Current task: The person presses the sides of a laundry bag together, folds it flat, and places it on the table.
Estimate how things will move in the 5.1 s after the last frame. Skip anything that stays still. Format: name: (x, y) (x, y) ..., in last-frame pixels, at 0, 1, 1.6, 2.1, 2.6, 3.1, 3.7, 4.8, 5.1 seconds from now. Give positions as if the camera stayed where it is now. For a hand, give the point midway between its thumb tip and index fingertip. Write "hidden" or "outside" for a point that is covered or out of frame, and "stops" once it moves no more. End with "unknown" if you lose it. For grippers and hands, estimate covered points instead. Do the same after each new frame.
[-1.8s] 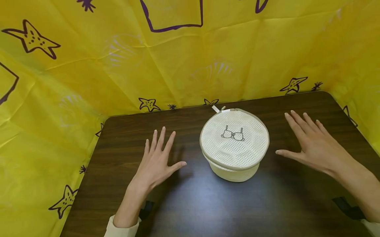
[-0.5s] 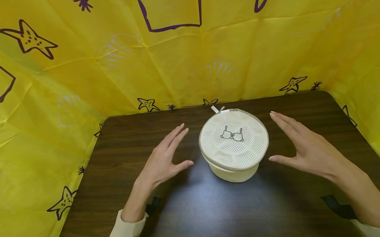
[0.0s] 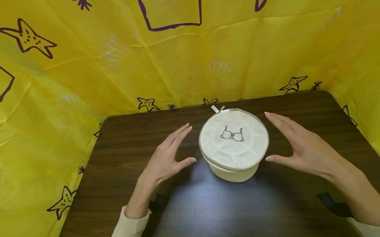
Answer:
left hand: (191, 144) (203, 143) (204, 145) unknown
right hand: (267, 140) (260, 142) (258, 143) (258, 144) (258, 143) (257, 144) (256, 144) (255, 146) (255, 146)

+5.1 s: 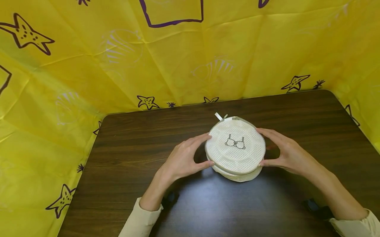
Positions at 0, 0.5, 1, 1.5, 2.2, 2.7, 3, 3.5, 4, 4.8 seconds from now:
right hand: (257, 149) (256, 149) (256, 149) (255, 149) (255, 151) (254, 152) (253, 152) (252, 153) (251, 151) (245, 156)

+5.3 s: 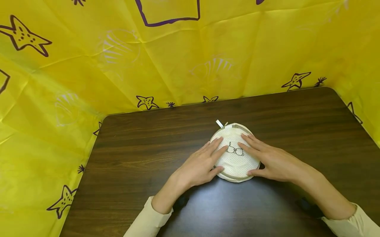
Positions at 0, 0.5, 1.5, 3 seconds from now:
left hand: (224, 158) (228, 162) (230, 163) (231, 165)

